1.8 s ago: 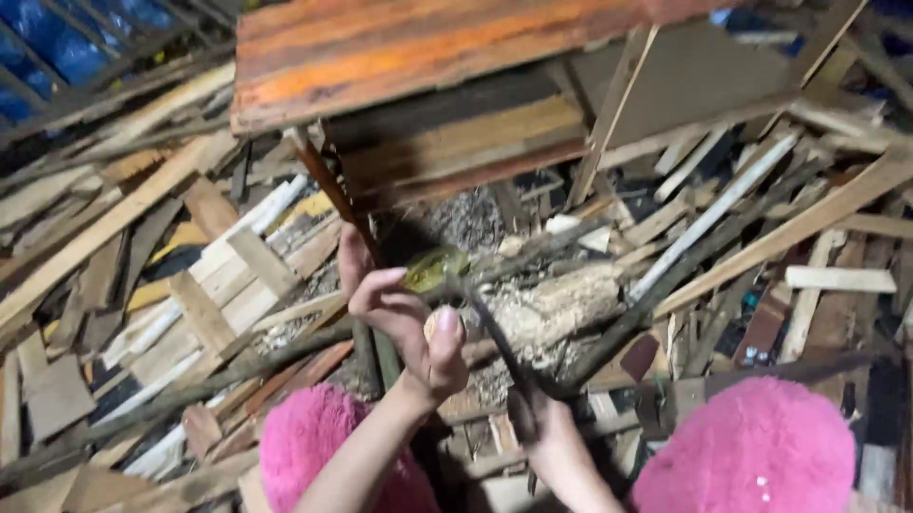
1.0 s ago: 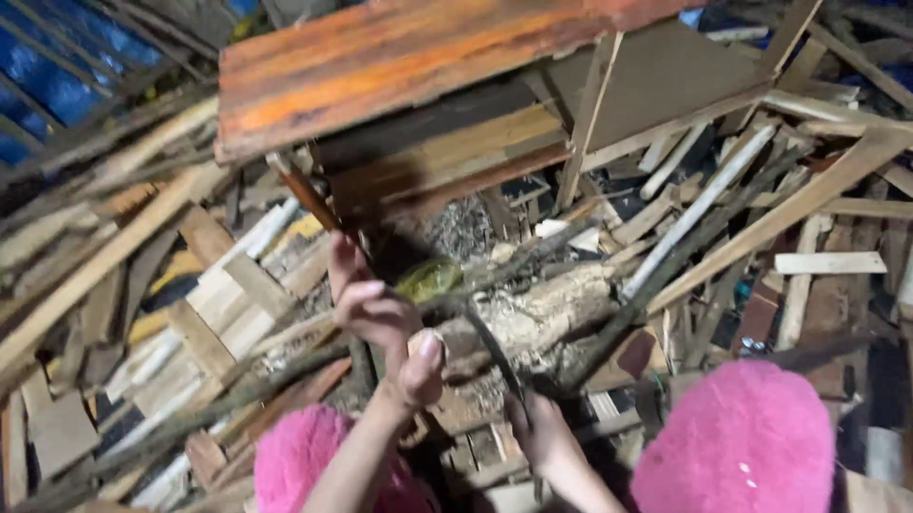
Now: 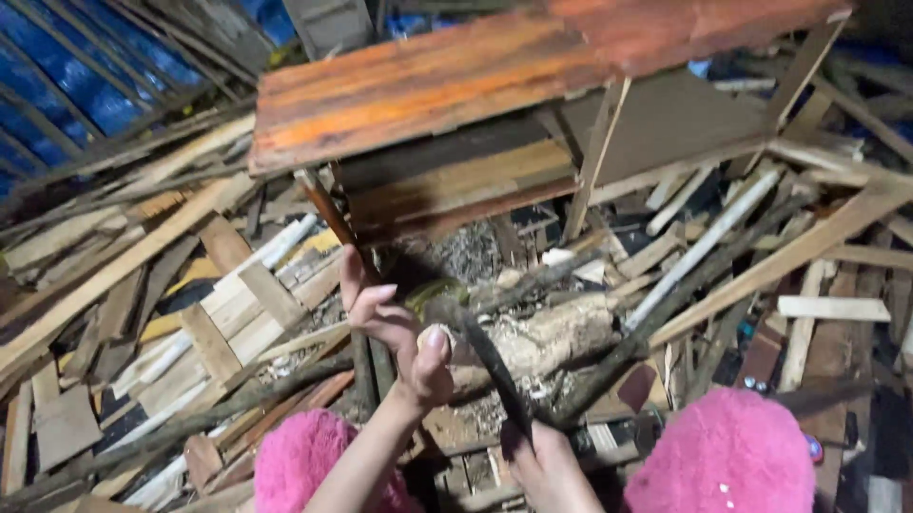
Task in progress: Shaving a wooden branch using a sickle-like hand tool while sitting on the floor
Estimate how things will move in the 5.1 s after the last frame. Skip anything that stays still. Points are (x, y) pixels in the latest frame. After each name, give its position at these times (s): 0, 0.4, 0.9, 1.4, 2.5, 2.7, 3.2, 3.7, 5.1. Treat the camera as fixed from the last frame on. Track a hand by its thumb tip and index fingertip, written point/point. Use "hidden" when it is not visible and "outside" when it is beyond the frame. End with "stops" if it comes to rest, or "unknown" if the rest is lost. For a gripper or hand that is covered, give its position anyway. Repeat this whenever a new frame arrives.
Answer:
pale shaved wooden branch: (452, 348) (449, 349) (453, 346) (453, 347) (443, 339) (445, 340) (448, 328) (451, 338) (455, 330)
left hand: (438, 332)/(395, 284) (429, 332)/(388, 282) (440, 327)/(405, 287) (433, 328)/(412, 287) (424, 320)/(433, 319) (418, 319)/(402, 293) (433, 321)/(416, 295) (428, 327)/(417, 306) (426, 331)/(402, 308)
right hand: (515, 435)/(507, 448) (515, 433)/(511, 436) (521, 440)/(515, 439) (516, 424)/(513, 438) (513, 447)/(503, 453) (515, 449)/(505, 422) (531, 446)/(520, 455) (523, 442)/(523, 472) (516, 436)/(505, 428)

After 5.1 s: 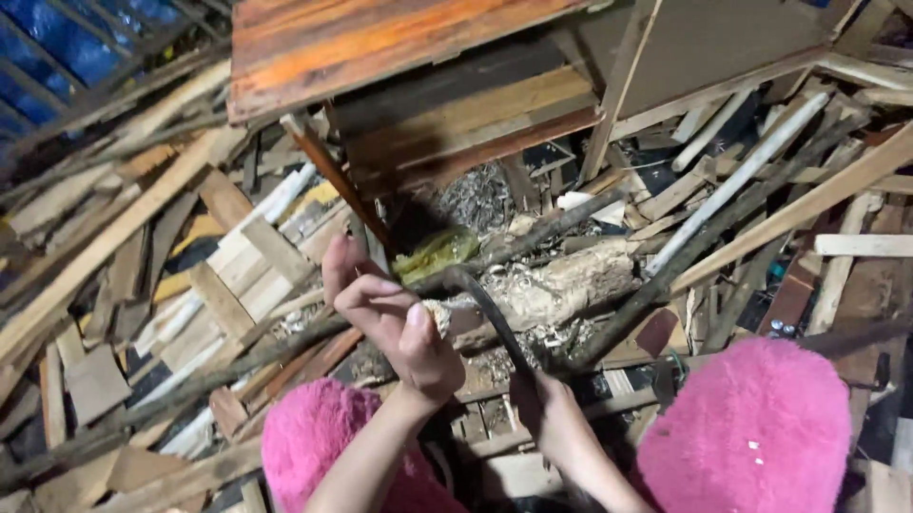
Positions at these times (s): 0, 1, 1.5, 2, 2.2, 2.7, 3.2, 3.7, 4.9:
pale shaved wooden branch: (454, 316) (472, 326) (471, 327) (465, 331) (466, 326) (455, 330) (429, 305) (439, 318) (455, 334)
left hand: (421, 318)/(393, 292) (443, 321)/(407, 295) (452, 323)/(415, 292) (445, 322)/(409, 287) (444, 319)/(408, 284) (435, 323)/(401, 295) (401, 307)/(389, 295) (412, 309)/(381, 304) (440, 326)/(400, 305)
right hand: (526, 410)/(516, 402) (516, 390)/(516, 404) (523, 406)/(521, 416) (515, 395)/(509, 405) (525, 408)/(516, 421) (518, 372)/(520, 391) (539, 381)/(516, 400) (527, 370)/(523, 379) (532, 369)/(530, 419)

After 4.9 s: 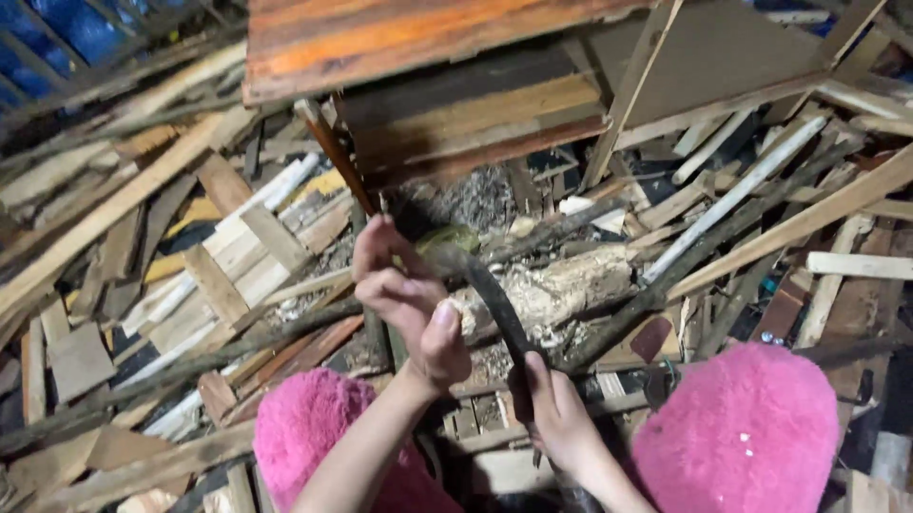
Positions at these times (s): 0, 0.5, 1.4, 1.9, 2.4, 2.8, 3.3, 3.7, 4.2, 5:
dark curved sickle: (515, 339) (517, 332) (528, 335) (519, 330) (512, 339) (514, 329) (524, 335) (548, 321) (511, 347) (506, 342)
pale shaved wooden branch: (468, 318) (482, 318) (479, 320) (473, 315) (474, 320) (472, 309) (472, 298) (477, 298) (444, 295) (421, 313)
left hand: (453, 309)/(413, 286) (463, 310)/(428, 284) (468, 309)/(429, 271) (451, 301)/(415, 273) (445, 309)/(415, 298) (436, 302)/(412, 296) (422, 280)/(465, 258) (455, 288)/(444, 288) (427, 268)/(402, 218) (400, 298)/(370, 273)
right hand: (533, 360)/(528, 410) (529, 355)/(522, 393) (551, 372)/(532, 409) (543, 369)/(533, 371) (532, 372)/(515, 366) (522, 351)/(517, 376) (545, 368)/(531, 367) (560, 350)/(542, 385) (535, 376)/(533, 411) (535, 372)/(535, 398)

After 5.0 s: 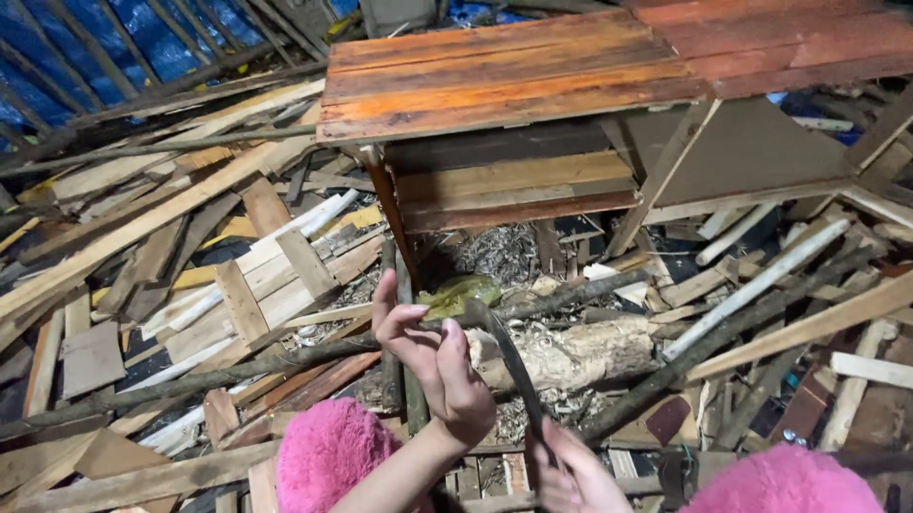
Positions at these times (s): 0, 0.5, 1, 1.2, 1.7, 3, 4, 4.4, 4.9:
dark curved sickle: (525, 390) (527, 393) (516, 385) (516, 402) (523, 381) (542, 407) (535, 399) (522, 390) (524, 393)
pale shaved wooden branch: (475, 349) (481, 345) (485, 343) (481, 345) (485, 337) (494, 334) (482, 325) stops
left hand: (456, 333)/(432, 307) (460, 337)/(429, 316) (451, 337)/(431, 327) (445, 330)/(400, 297) (456, 329)/(427, 301) (476, 322)/(434, 289) (468, 314)/(427, 274) (430, 299)/(424, 289) (442, 284)/(436, 276)
right hand: (553, 424)/(551, 451) (559, 446)/(549, 483) (531, 414)/(519, 426) (542, 439)/(538, 473) (540, 417)/(536, 432) (573, 451)/(565, 491) (559, 434)/(556, 474) (539, 420)/(539, 449) (546, 427)/(543, 466)

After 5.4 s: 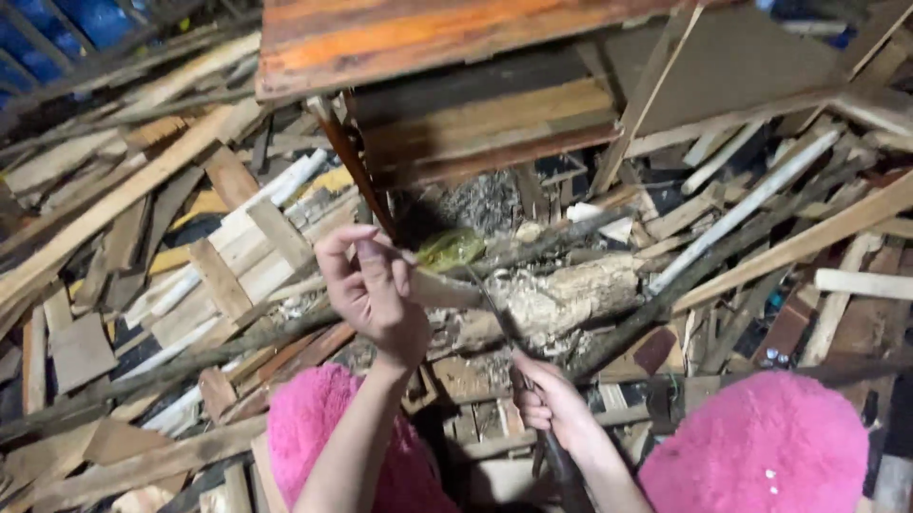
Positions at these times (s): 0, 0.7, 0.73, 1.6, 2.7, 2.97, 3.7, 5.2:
dark curved sickle: (511, 336) (505, 333) (505, 330) (500, 385) (563, 347) (528, 327) (514, 330) (522, 320)
pale shaved wooden branch: (442, 291) (431, 290) (430, 291) (436, 393) (430, 338) (459, 291) (463, 285) (455, 286)
left hand: (369, 238)/(374, 226) (360, 237)/(361, 224) (357, 239)/(359, 225) (376, 466)/(332, 459) (367, 350)/(330, 326) (434, 250)/(441, 230) (451, 257)/(422, 252) (411, 255)/(392, 254)
right hand: (521, 355)/(525, 380) (520, 353)/(518, 383) (520, 349)/(520, 377) (503, 398)/(496, 418) (554, 365)/(541, 367) (528, 363)/(526, 348) (520, 379)/(512, 337) (534, 316)/(524, 320)

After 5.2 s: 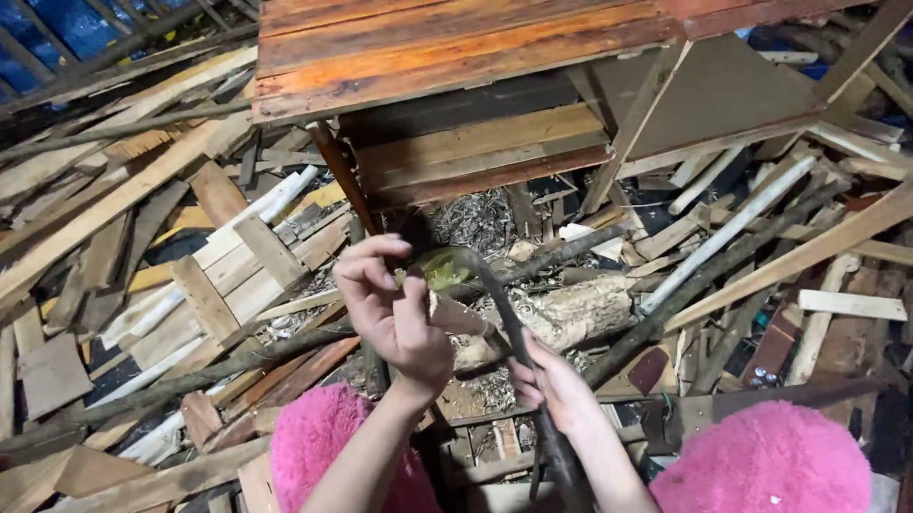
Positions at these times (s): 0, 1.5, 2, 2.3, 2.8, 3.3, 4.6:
dark curved sickle: (516, 339) (513, 365) (502, 359) (506, 363) (499, 355) (504, 356) (509, 354)
pale shaved wooden branch: (456, 316) (446, 318) (444, 318) (440, 319) (441, 314) (440, 318) (441, 300)
left hand: (411, 284)/(391, 284) (410, 287)/(381, 276) (407, 293)/(388, 292) (396, 292)/(368, 284) (401, 288)/(382, 287) (397, 282)/(370, 280) (406, 275)/(363, 245)
right hand: (529, 336)/(518, 340) (552, 399)/(540, 440) (529, 384)/(524, 410) (546, 398)/(534, 428) (525, 371)/(519, 397) (531, 381)/(522, 406) (531, 374)/(529, 407)

